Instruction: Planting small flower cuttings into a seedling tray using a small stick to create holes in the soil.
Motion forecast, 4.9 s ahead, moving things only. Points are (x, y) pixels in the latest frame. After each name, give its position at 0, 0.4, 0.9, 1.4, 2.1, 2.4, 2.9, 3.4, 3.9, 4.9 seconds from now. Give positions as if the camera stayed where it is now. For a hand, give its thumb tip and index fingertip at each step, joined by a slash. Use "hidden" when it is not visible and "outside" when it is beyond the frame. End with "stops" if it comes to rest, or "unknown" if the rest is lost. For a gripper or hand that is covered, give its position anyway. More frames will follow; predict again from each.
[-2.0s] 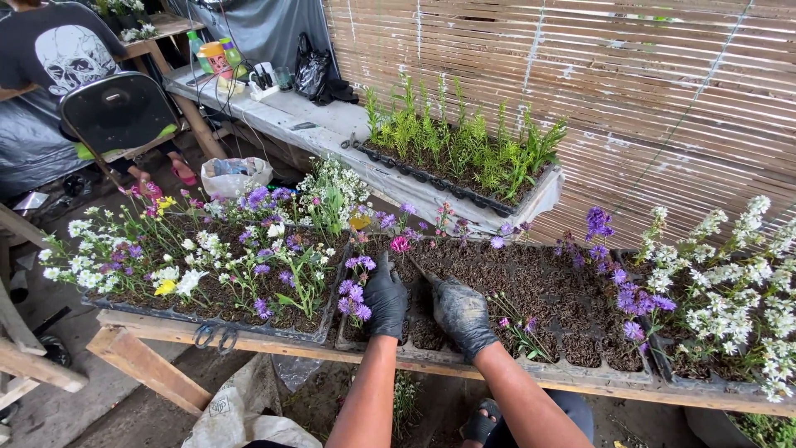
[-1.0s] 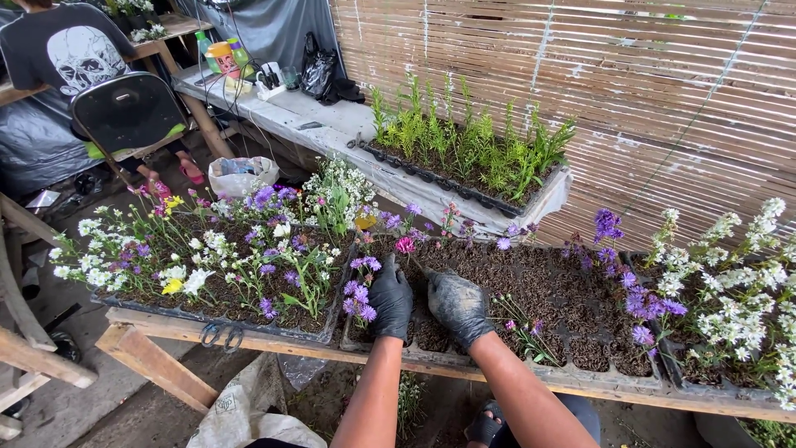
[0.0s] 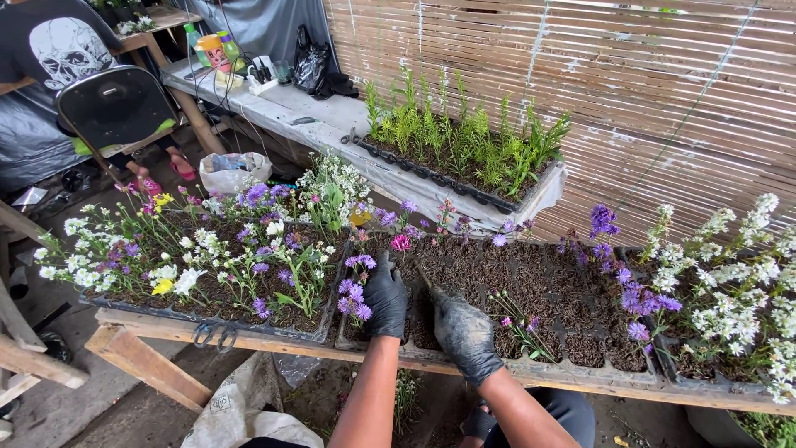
small wooden stick: (425, 279) (420, 285) (413, 285) (419, 281) (533, 314) (528, 307) (565, 293) (541, 331) (515, 310) (578, 296)
leafy cutting with pink bud: (520, 333) (520, 333) (520, 333) (520, 333) (520, 333) (520, 333) (520, 333) (529, 330) (503, 307) (473, 290)
left hand: (394, 274)/(388, 252) (398, 270)/(388, 253) (398, 271)/(388, 254) (397, 274)/(388, 256) (419, 281)/(411, 261) (447, 299)/(445, 281) (452, 304)/(451, 287) (466, 309)/(465, 290) (504, 339)/(504, 327) (482, 313)/(478, 305)
right hand: (438, 309)/(430, 293) (431, 311)/(425, 289) (428, 317)/(418, 294) (437, 315)/(430, 293) (540, 342)/(544, 339) (537, 334)/(542, 332) (571, 330)/(575, 328) (547, 350)/(552, 348) (511, 341)/(504, 337) (585, 327)/(593, 325)

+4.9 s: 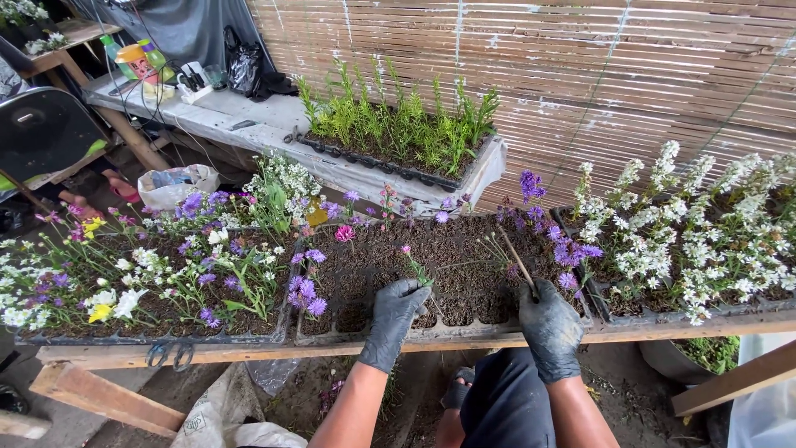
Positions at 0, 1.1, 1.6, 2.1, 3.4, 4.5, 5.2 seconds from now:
small wooden stick: (517, 259) (441, 274) (440, 272) (441, 282) hidden (410, 259) (404, 264)
leafy cutting with pink bud: (418, 268) (416, 269) (367, 231) (377, 231) (364, 231) (377, 235) (374, 235)
left hand: (430, 289)/(428, 282) (434, 292)/(431, 284) (385, 246)/(371, 236) (387, 247)/(375, 236) (377, 244)/(370, 238) (389, 252)/(383, 246) (386, 252)/(381, 248)
right hand: (526, 286)/(534, 284) (438, 301)/(436, 302) (444, 302)/(441, 303) (446, 307)/(441, 309) (416, 251)/(415, 244) (430, 266)/(436, 266) (429, 284)/(419, 272)

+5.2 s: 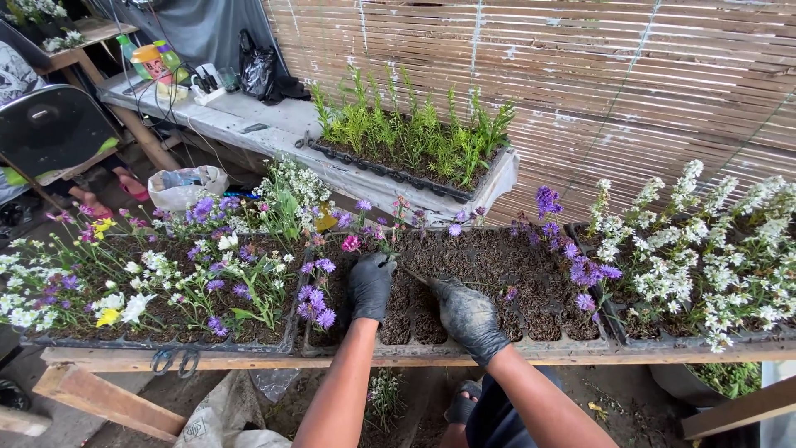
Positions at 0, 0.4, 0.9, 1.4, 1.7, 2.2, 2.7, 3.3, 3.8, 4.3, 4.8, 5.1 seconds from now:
small wooden stick: (414, 275) (415, 284) (412, 275) (407, 280) (414, 268) (421, 271) (419, 278) (407, 279) (406, 276) (409, 274) (407, 277) (430, 279)
right hand: (439, 297)/(429, 284) (444, 308)/(432, 295) (436, 299)/(424, 284) (430, 306)/(425, 288) (440, 304)/(430, 282) (448, 306)/(438, 286) (438, 323)/(433, 293) (427, 320)/(418, 286) (428, 312)/(415, 284) (432, 317)/(421, 287) (425, 314)/(417, 288) (450, 322)/(447, 294)

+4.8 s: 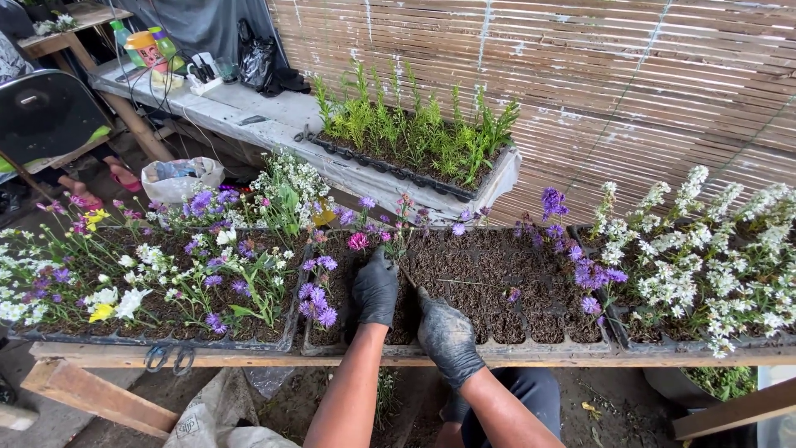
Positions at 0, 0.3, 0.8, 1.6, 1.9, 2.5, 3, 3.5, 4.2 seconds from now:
small wooden stick: (408, 276) (432, 279) (512, 289) (508, 293) (511, 281) (499, 283) (518, 318) hidden hidden
thin-stemmed purple flower cutting: (512, 294) (512, 294) (512, 294) (436, 249) (378, 324) outside outside (149, 402) (134, 379)
left hand: (393, 267)/(383, 248) (391, 269)/(385, 247) (452, 285)/(461, 271) (422, 274)/(425, 262) (367, 339)/(363, 327) outside outside (197, 419)/(189, 419) (174, 396)/(169, 396)
right hand: (428, 314)/(419, 288) (453, 323)/(450, 294) (527, 326)/(530, 308) (529, 329)/(530, 311) (527, 310)/(525, 302) (513, 330)/(505, 321) (358, 419)/(360, 412) (339, 427)/(345, 422) (321, 415)/(330, 410)

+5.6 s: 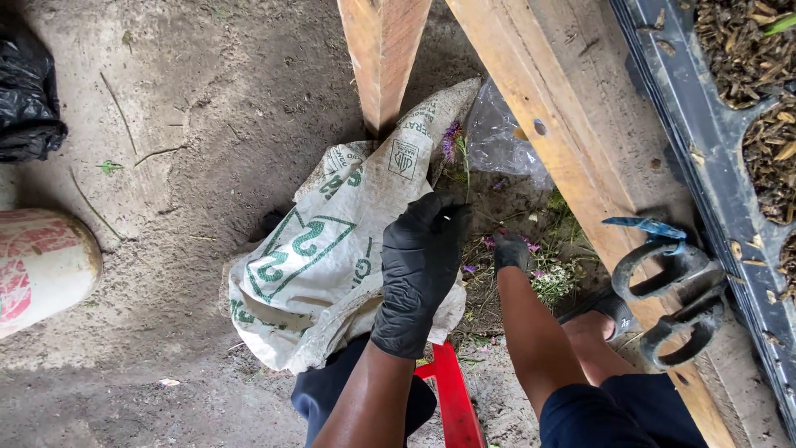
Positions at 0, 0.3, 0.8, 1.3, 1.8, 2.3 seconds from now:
thin-stemmed purple flower cutting: (453, 142) (464, 139) (471, 159) hidden hidden hidden
bunch of pink-purple flower cuttings: (510, 243) (519, 242) (532, 261) (587, 349) (564, 288) (563, 297)
left hand: (468, 207)/(464, 195) (475, 211)/(470, 196) (481, 226)/(475, 216) (492, 258)/(489, 245) (539, 286)/(534, 262) (532, 259)/(527, 247)
right hand: (493, 233)/(503, 239) (508, 240)/(512, 240) (570, 263)/(567, 261) (654, 360)/(636, 342) (605, 298)/(588, 301) (610, 310)/(592, 310)

